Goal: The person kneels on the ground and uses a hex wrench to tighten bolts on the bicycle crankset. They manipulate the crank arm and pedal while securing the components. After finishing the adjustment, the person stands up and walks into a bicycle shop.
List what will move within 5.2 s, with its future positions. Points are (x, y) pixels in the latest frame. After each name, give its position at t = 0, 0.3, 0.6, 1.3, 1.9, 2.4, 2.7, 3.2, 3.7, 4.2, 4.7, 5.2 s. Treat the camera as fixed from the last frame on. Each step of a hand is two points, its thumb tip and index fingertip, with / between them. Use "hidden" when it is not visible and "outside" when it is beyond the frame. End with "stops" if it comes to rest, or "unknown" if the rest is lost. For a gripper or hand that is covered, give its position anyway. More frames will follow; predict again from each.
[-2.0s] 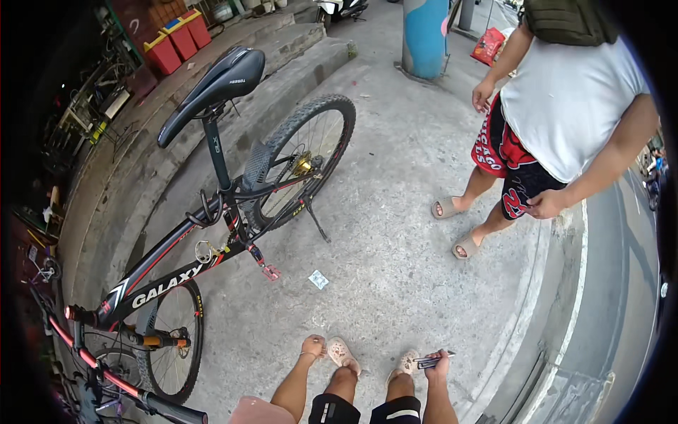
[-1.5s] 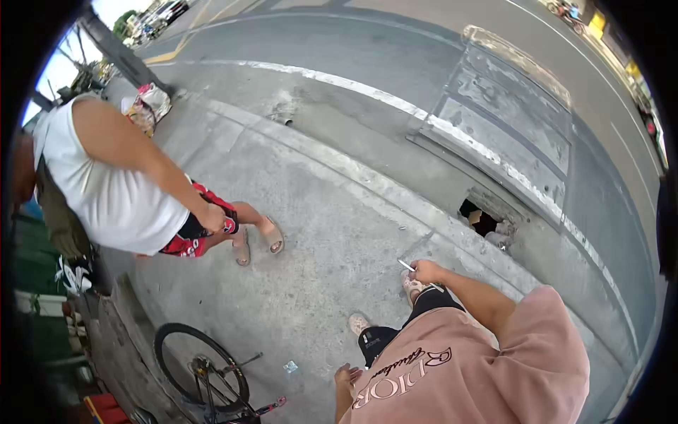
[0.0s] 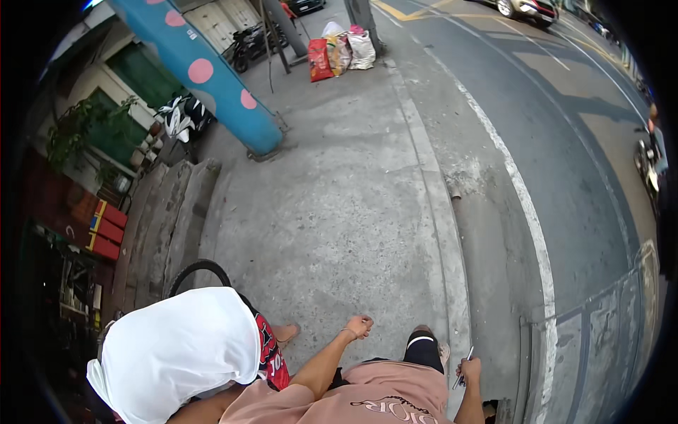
hex key set with blue holder: (462, 375) (421, 261) (305, 223) (194, 241) (159, 248) (131, 293) (119, 317) (106, 351) (85, 350) (69, 334) (76, 324) (93, 307)
long thin metal tool: (465, 366) (420, 259) (307, 224) (216, 261) (178, 305) (158, 332) (146, 335) (118, 368) (103, 389) (91, 369) (84, 352) (89, 356)
left hand: (373, 321)/(372, 322) (356, 268)/(358, 272) (287, 223)/(296, 225) (213, 255)/(218, 261) (201, 268)/(203, 264) (157, 330)/(160, 329) (145, 334)/(147, 331) (128, 379)/(130, 379) (102, 390)/(105, 390) (99, 380)/(102, 382) (84, 353)/(85, 355) (89, 356)/(90, 358)
right hand: (464, 361)/(464, 362) (418, 261)/(419, 258) (303, 226)/(303, 225) (274, 169)/(273, 169) (156, 252)/(155, 251) (159, 268)/(158, 264) (126, 311)/(128, 308) (105, 350)/(106, 349) (85, 348)/(85, 349) (69, 331)/(69, 334) (76, 321)/(76, 324) (92, 307)/(94, 307)

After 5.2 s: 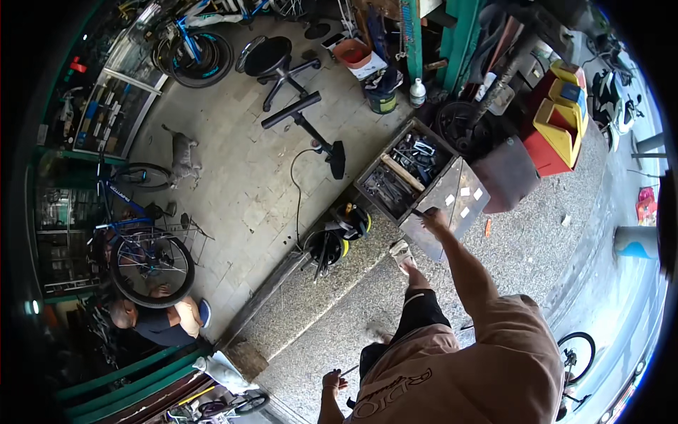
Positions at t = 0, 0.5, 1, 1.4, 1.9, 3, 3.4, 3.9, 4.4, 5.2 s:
hex key set with blue holder: (422, 215) (394, 230) (295, 247) (153, 260) (108, 248) hidden hidden hidden hidden hidden
long thin metal tool: (347, 372) (345, 375) (299, 343) (270, 354) (253, 340) (198, 258) (203, 234) (212, 198) (228, 154) (315, 159)
left hand: (339, 370)/(340, 373) (346, 379)/(351, 381) (299, 348)/(305, 350) (271, 354)/(278, 356) (254, 338)/(260, 337) (195, 250)/(198, 245) (217, 151)/(218, 147) (222, 144)/(223, 142) (224, 147)/(225, 150) (313, 156)/(311, 159)
right hand: (420, 214)/(423, 218) (400, 235)/(401, 234) (298, 260)/(298, 256) (156, 264)/(157, 265) (107, 250)/(109, 251) (115, 265)/(116, 266) (144, 264)/(145, 265) (178, 216)/(179, 216) (211, 236)/(212, 234) (203, 228)/(205, 227)

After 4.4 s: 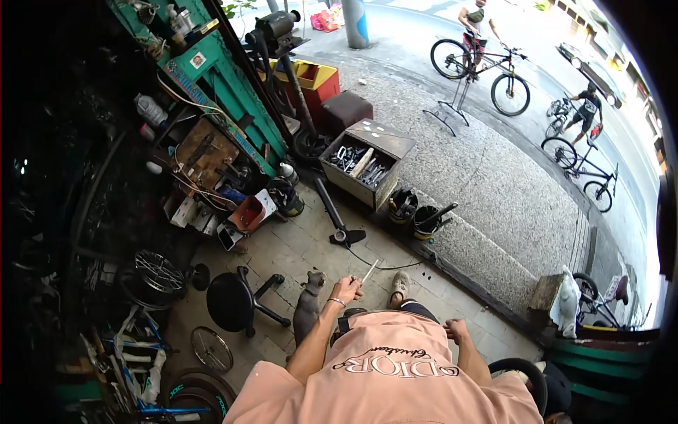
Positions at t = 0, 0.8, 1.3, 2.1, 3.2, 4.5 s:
long thin metal tool: (368, 275) (366, 203) (363, 188) (348, 172) hidden hidden
left hand: (359, 279)/(360, 285) (363, 206)/(366, 208) (360, 191)/(362, 193) (350, 172)/(351, 173) (314, 361)/(316, 370) (280, 366)/(287, 367)
right hand: (447, 321)/(445, 323) (444, 317)/(442, 318) (403, 346)/(402, 349) (396, 347)/(394, 350) (393, 329)/(398, 333) (232, 248)/(241, 232)

